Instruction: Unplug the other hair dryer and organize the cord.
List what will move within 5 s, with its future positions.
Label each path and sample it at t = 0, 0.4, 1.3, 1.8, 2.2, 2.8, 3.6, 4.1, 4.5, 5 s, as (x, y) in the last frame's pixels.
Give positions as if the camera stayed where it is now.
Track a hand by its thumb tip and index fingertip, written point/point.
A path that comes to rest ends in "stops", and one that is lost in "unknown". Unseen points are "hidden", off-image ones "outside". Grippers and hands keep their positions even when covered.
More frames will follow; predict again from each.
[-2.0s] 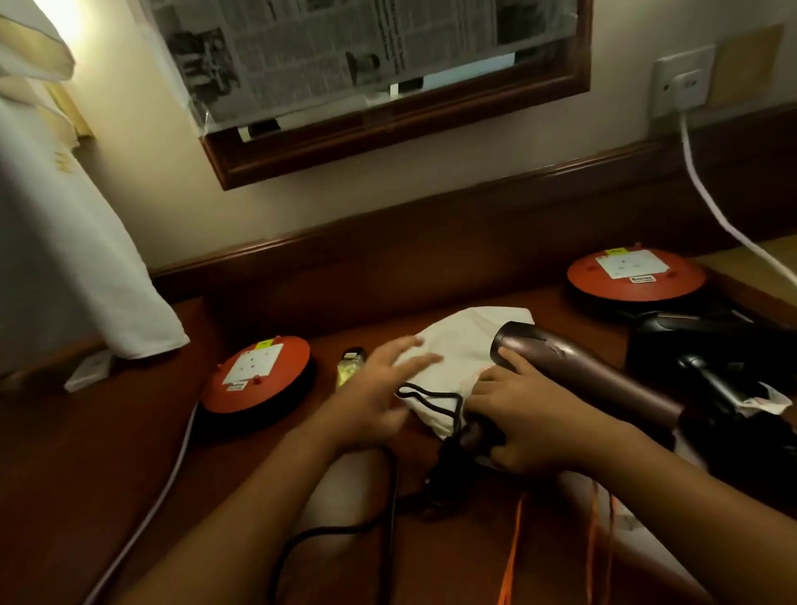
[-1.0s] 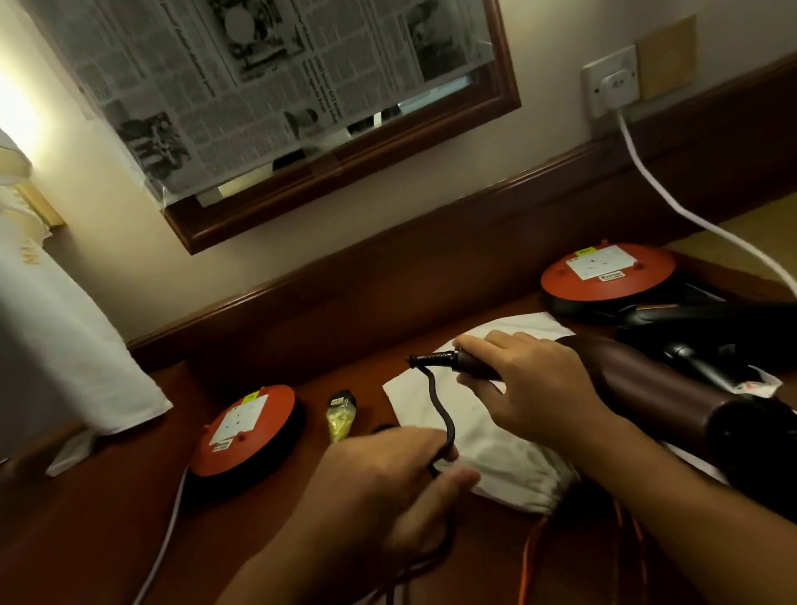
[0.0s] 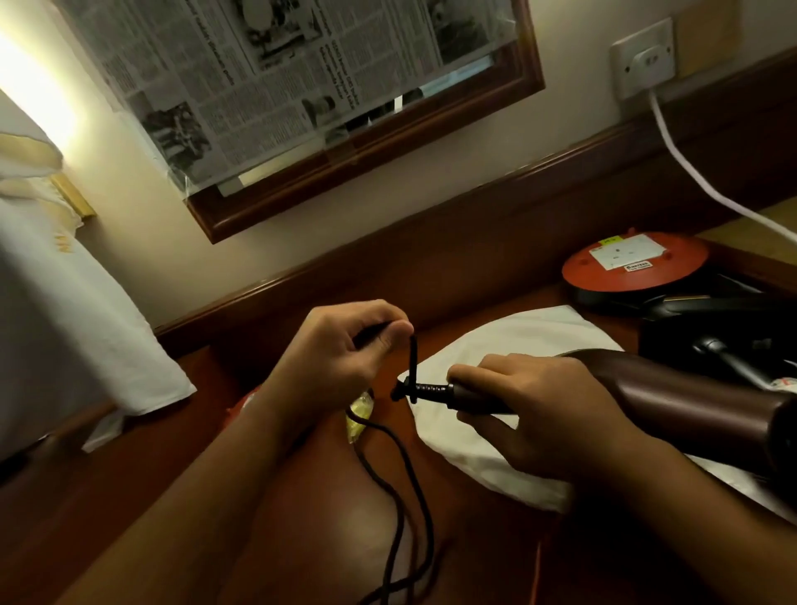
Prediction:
bronze hair dryer with black cord: (648, 402) (673, 402) (674, 413) (679, 404) (673, 403) (700, 403) (691, 327) (658, 328) (646, 339) (654, 304)
left hand: (408, 326)/(415, 333) (465, 378)/(494, 382) (464, 373)/(464, 375) (448, 318)/(456, 325) (434, 325)/(441, 333) (472, 392)/(479, 345) (449, 405)/(441, 407) (395, 367)/(394, 370) (398, 370)/(405, 379) (412, 392)/(414, 391)
right hand: (461, 417)/(448, 374) (480, 371)/(481, 326) (495, 396)/(485, 373) (497, 391)/(484, 358) (490, 405)/(470, 373) (512, 370)/(511, 326) (476, 337)/(464, 327) (437, 389)/(416, 370) (433, 409)/(418, 382) (447, 352)/(444, 338)

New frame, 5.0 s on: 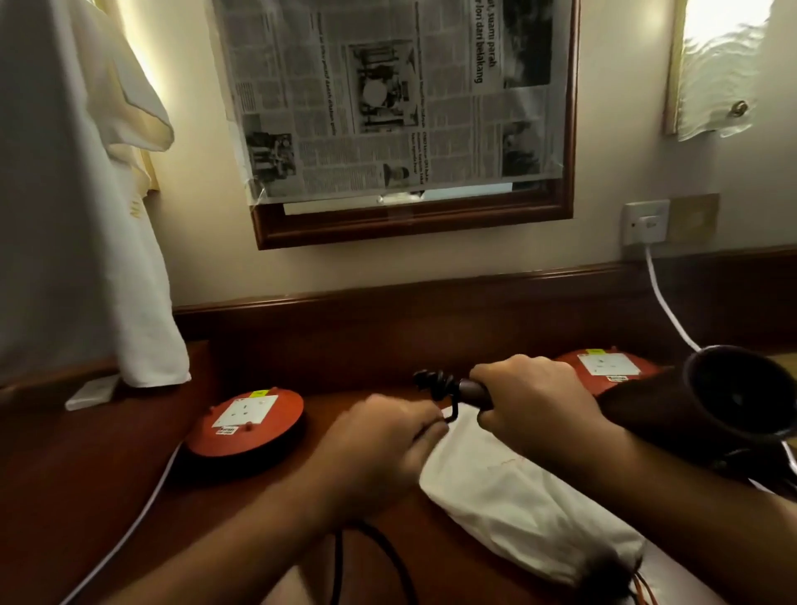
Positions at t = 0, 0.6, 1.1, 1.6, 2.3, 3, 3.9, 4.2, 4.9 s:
bronze hair dryer with black cord: (654, 405) (608, 389) (606, 381) (615, 397) (601, 385) (607, 377) (624, 385) (586, 406) (609, 385)
left hand: (452, 426)/(444, 428) (405, 390)/(423, 393) (433, 442)/(439, 430) (404, 397)/(403, 392) (422, 366)/(410, 397) (453, 423)/(449, 393) (461, 420)/(469, 418) (442, 401)/(444, 396) (444, 410)/(460, 431)
right hand: (476, 402)/(474, 390) (448, 421)/(434, 411) (443, 399)/(432, 379) (449, 411)/(439, 410) (485, 407)/(474, 390) (490, 382)/(478, 357) (505, 386)/(495, 361) (476, 410)/(461, 395) (478, 409)/(472, 378)

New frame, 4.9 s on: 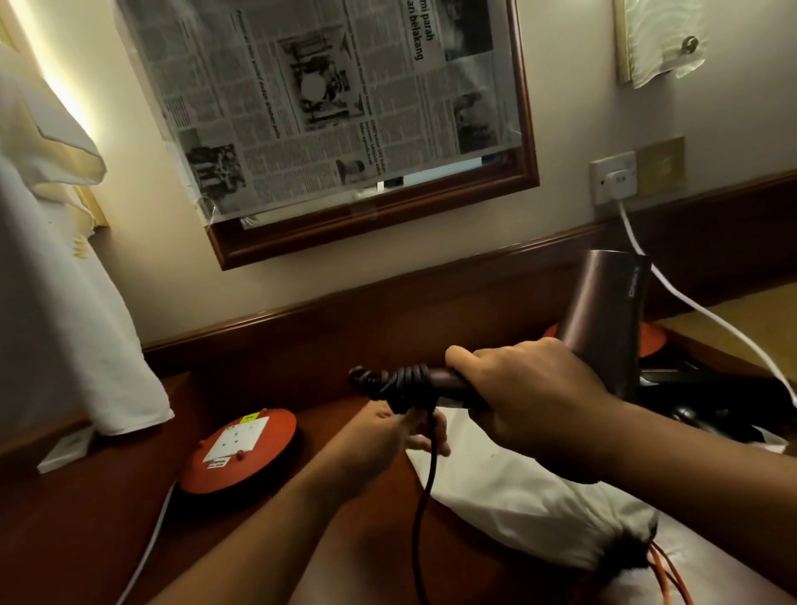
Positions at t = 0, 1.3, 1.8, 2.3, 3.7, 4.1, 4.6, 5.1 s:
bronze hair dryer with black cord: (592, 355) (610, 373) (609, 395) (619, 365) (576, 370) (569, 397) (570, 403) (544, 432)
left hand: (430, 408)/(449, 427) (430, 409)/(446, 418) (459, 417)/(450, 405) (459, 417)/(452, 448) (460, 455)/(450, 452) (467, 463)/(498, 473) (466, 498)/(460, 487) (448, 482)/(459, 473)
right hand: (462, 402)/(450, 371) (491, 425)/(475, 399) (494, 421)/(478, 408) (488, 421)/(481, 393) (515, 465)/(508, 458) (478, 419)/(485, 389) (499, 458)/(487, 463) (485, 509)/(485, 498)

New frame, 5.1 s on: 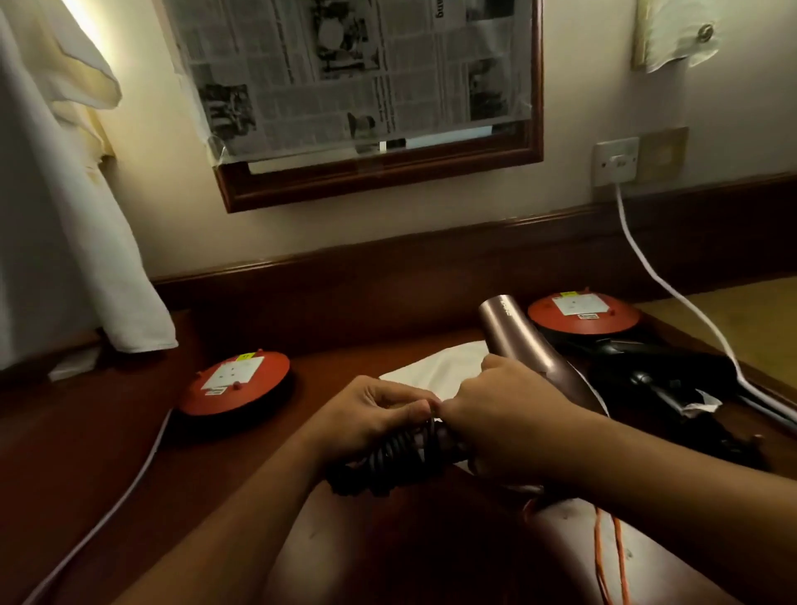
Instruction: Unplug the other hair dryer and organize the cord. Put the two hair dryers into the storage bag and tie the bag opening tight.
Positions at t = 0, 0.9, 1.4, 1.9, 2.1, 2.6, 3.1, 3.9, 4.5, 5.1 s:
bronze hair dryer with black cord: (517, 380) (256, 439) (257, 454) (248, 456) (248, 456) (248, 456) (248, 456) (248, 456) (248, 456) (242, 461)
white drawstring storage bag: (455, 387) (455, 387) (455, 387) (455, 387) (500, 410) (435, 360) (437, 357) (433, 377) (439, 387) (441, 389)
left hand: (428, 409)/(438, 405) (245, 539)/(238, 532) (241, 501)/(232, 477) (238, 479)/(235, 442) (366, 457)/(358, 413) (448, 401)/(446, 393) (437, 400)/(428, 408) (372, 408)/(372, 385) (224, 542)/(184, 467) (221, 565)/(213, 469)
right hand: (457, 432)/(458, 425) (270, 505)/(221, 453) (265, 520)/(241, 465) (466, 444)/(450, 413) (566, 453)/(543, 424) (454, 397)/(458, 401) (460, 395)/(474, 405) (495, 404)/(482, 383) (450, 429)/(441, 412) (431, 399)/(429, 396)

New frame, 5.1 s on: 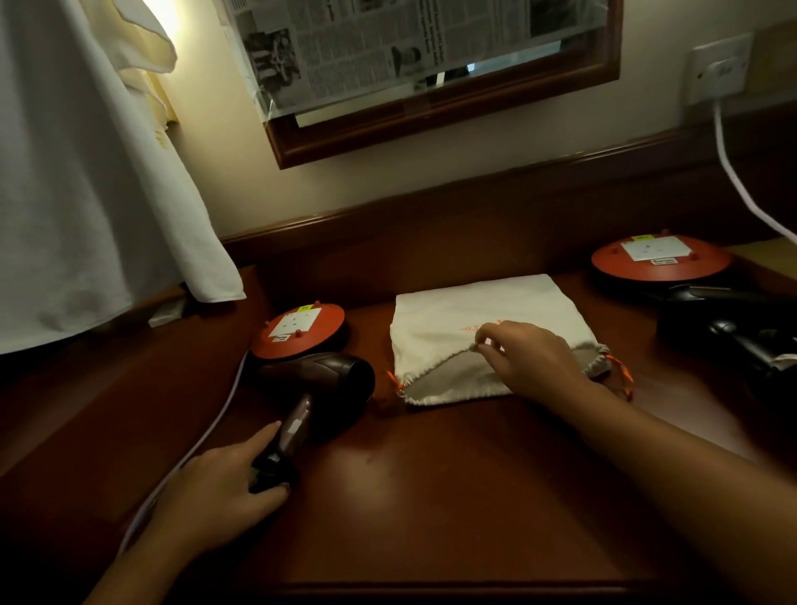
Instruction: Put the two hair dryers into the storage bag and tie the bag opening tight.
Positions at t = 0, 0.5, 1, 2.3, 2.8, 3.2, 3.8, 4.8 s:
bronze hair dryer with black cord: (305, 399) (477, 394) (438, 347) hidden hidden hidden hidden hidden
black hair dryer: (732, 334) (732, 334) (732, 334) (732, 334) (732, 334) (732, 334) (732, 334) (686, 317)
white drawstring storage bag: (488, 337) (453, 331) (479, 365) (436, 342) (442, 352) (466, 342) (484, 346) (484, 346)
left hand: (291, 480)/(281, 403) (380, 498)/(398, 404) (453, 378)/(447, 340) unknown
right hand: (478, 347)/(477, 344) (456, 288)/(468, 289) (433, 306)/(438, 303) (490, 365)/(488, 337) (495, 353)/(515, 329) (522, 338)/(524, 322) (757, 383)/(761, 348) (787, 403)/(777, 349)

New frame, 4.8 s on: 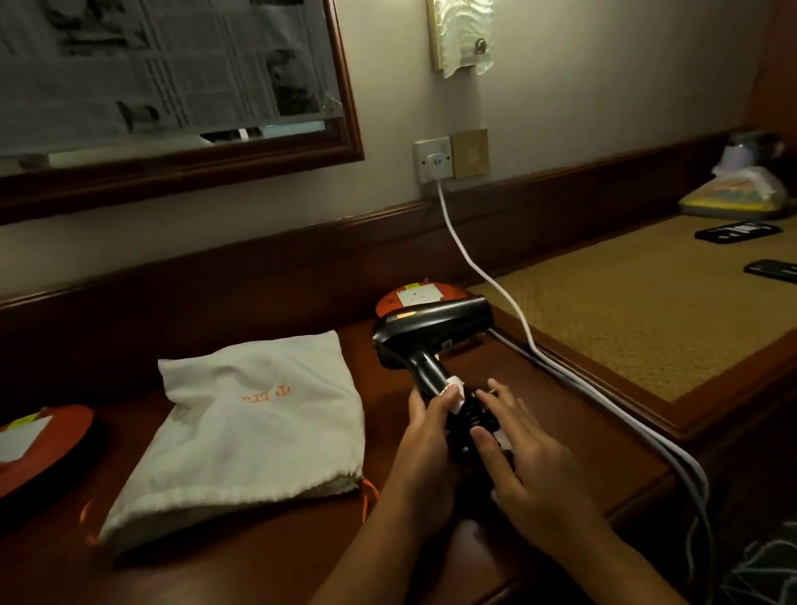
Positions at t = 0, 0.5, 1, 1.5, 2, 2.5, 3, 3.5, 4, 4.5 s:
black hair dryer: (430, 362) (163, 420) (235, 458) (214, 414) (232, 404) (216, 443) (306, 428) (279, 451) (303, 463) (305, 448)
white drawstring storage bag: (255, 430) (255, 430) (187, 419) (199, 418) (200, 410) (226, 391) (251, 398) (231, 413) (246, 416) (240, 412)
left hand: (461, 391)/(453, 374) (165, 547)/(150, 442) (165, 593)/(165, 495) (160, 538)/(145, 456) (187, 474)/(183, 406) (288, 382)/(286, 362) (291, 453)/(284, 410) (233, 485)/(187, 443) (254, 489)/(261, 472) (224, 514)/(250, 497)
right hand: (482, 432)/(479, 383) (316, 488)/(308, 453) (307, 373)/(292, 376) (327, 388)/(271, 344) (280, 399)/(219, 317) (298, 415)/(247, 350) (349, 415)/(321, 349) (270, 452)/(281, 439) (256, 529)/(284, 446) (259, 493)/(288, 448)

